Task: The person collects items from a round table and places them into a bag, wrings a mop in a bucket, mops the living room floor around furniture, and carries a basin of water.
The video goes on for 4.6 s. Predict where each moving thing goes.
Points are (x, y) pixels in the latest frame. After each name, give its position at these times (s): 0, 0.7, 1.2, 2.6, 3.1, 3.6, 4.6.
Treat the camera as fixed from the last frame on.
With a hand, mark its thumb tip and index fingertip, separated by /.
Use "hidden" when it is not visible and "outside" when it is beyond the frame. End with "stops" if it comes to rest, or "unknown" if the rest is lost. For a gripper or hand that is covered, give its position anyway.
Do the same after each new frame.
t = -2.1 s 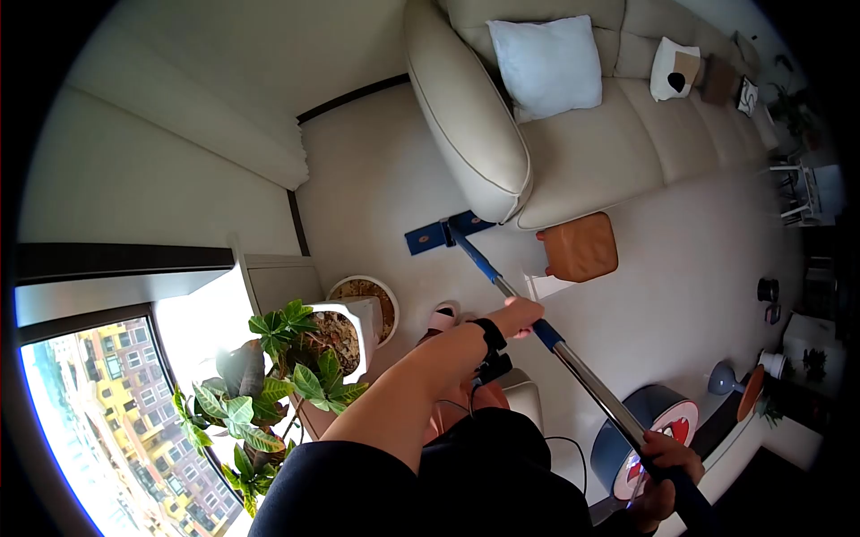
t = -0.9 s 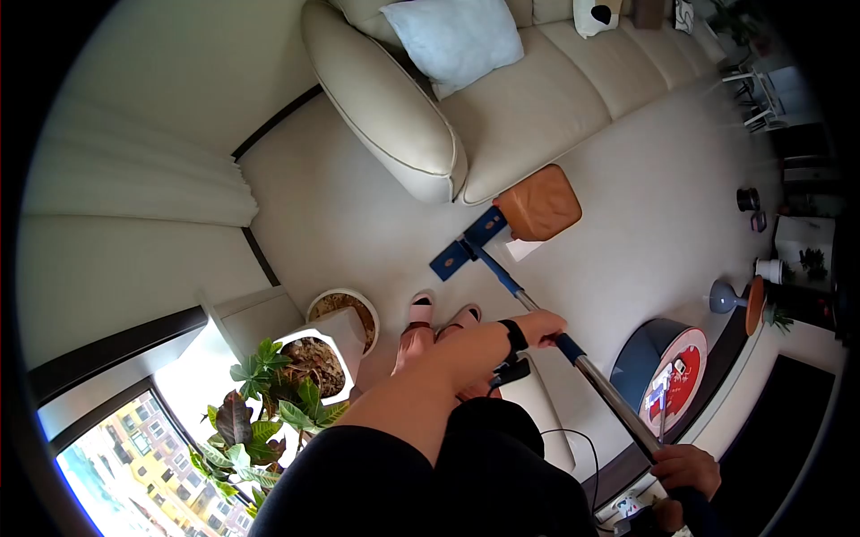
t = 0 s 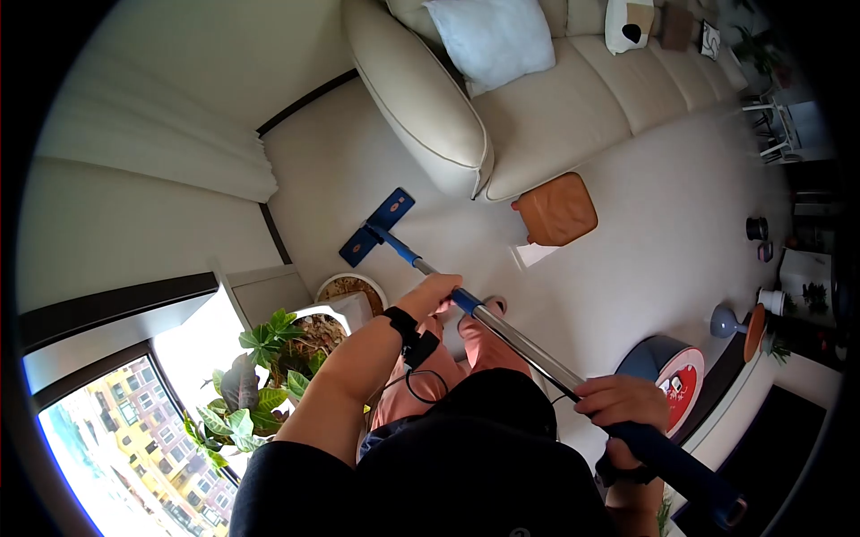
blue flat mop with metal handle: (465, 301) (556, 312) (657, 320) (693, 327) (729, 271) (741, 209) (760, 125)
left hand: (459, 280)/(454, 287) (546, 300)/(542, 306) (640, 307)/(641, 314) (677, 321)/(677, 324) (719, 257)/(716, 259) (733, 196)/(732, 199) (737, 126)/(731, 122)
right hand: (606, 432)/(603, 416) (704, 386)/(702, 377) (774, 371)/(770, 356) (784, 364)/(779, 359) (795, 328)/(793, 321) (801, 232)/(802, 233) (784, 116)/(783, 116)

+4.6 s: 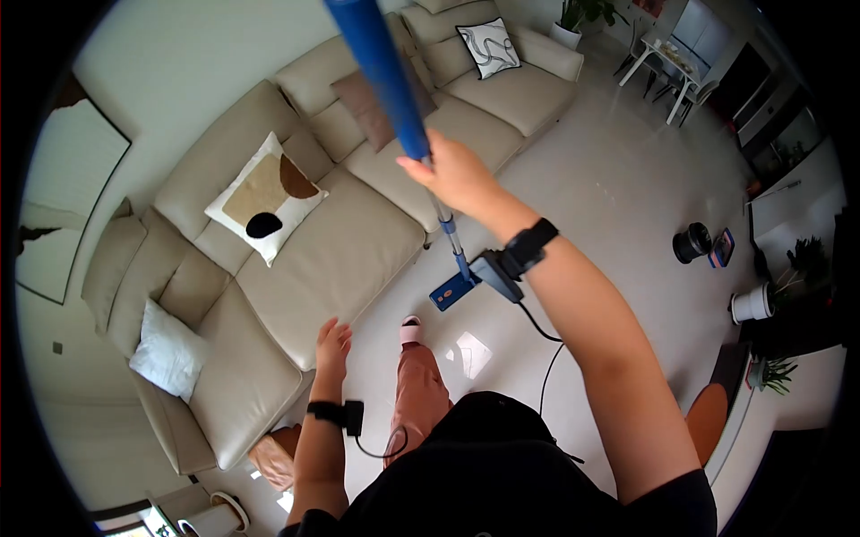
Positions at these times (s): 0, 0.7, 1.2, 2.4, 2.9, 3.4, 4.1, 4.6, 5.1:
blue flat mop with metal handle: (446, 222) (379, 158) (660, 204) stops
left hand: (338, 323)/(337, 315) (294, 294)/(295, 291) (321, 250)/(322, 249) (608, 218)/(610, 221) (710, 227)/(708, 227) (702, 226)/(699, 224) (758, 193)/(757, 193) (755, 201)/(752, 200) (746, 162)/(743, 161)
right hand: (402, 163)/(424, 154) (318, 93)/(326, 82) (570, 305)/(568, 306) (695, 368)/(691, 368) (722, 364)/(721, 362) (767, 261)/(765, 262) (764, 227)/(763, 228) (771, 216)/(770, 216) (776, 236)/(774, 236)

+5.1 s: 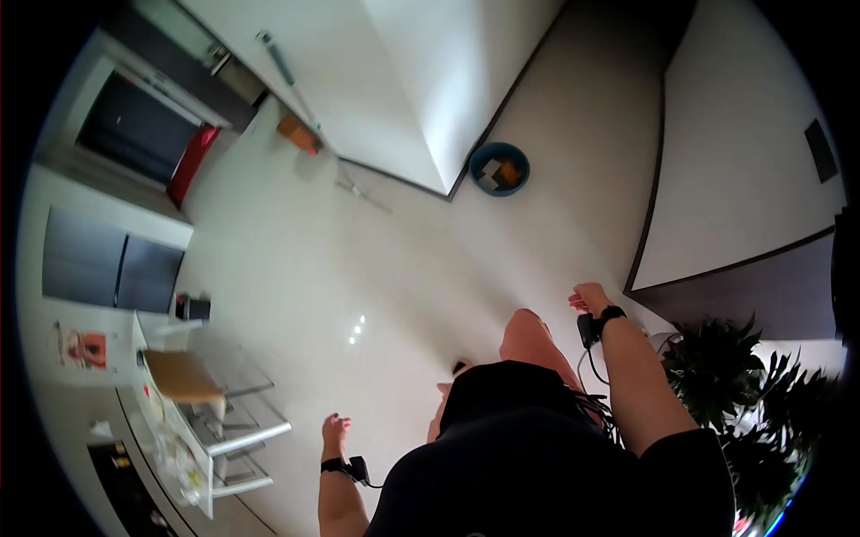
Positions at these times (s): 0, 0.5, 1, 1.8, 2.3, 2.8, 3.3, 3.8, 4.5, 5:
blue basin with cloth and sponges: (499, 169) (499, 169) (499, 169) (502, 165) (549, 153) (569, 184) (532, 272) (441, 436) outside outside
left hand: (345, 416)/(340, 407) (437, 188)/(434, 192) (475, 166)/(470, 167) (475, 170)/(469, 172) (513, 150)/(513, 153) (532, 156)/(536, 158) (518, 216)/(523, 220) (456, 376)/(458, 373) outside outside
right hand: (574, 285)/(571, 290) (563, 189)/(564, 192) (523, 172)/(533, 179) (519, 187)/(520, 190) (570, 176)/(568, 175) (563, 224)/(565, 224) (486, 314)/(493, 314) (389, 449)/(397, 445) outside outside

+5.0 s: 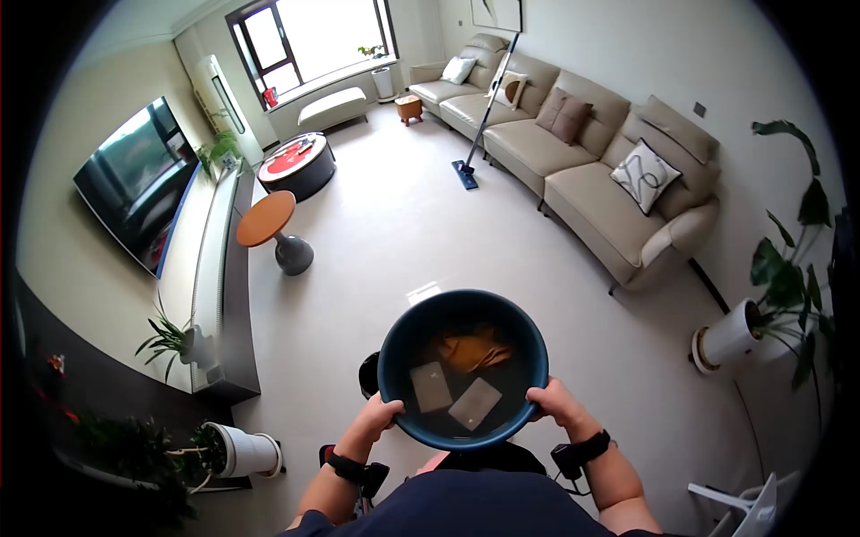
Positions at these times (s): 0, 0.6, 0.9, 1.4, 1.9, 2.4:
blue basin with cloth and sponges: (462, 371) (447, 157) (433, 122) (398, 97) (371, 101) (359, 98)
left hand: (403, 404)/(404, 398) (414, 187)/(416, 190) (409, 148)/(409, 149) (387, 113)/(386, 115) (362, 116)/(361, 117) (355, 108)/(353, 109)
right hand: (529, 390)/(524, 386) (495, 176)/(492, 180) (469, 133)/(468, 137) (427, 104)/(425, 107) (391, 103)/(390, 105) (375, 95)/(374, 98)

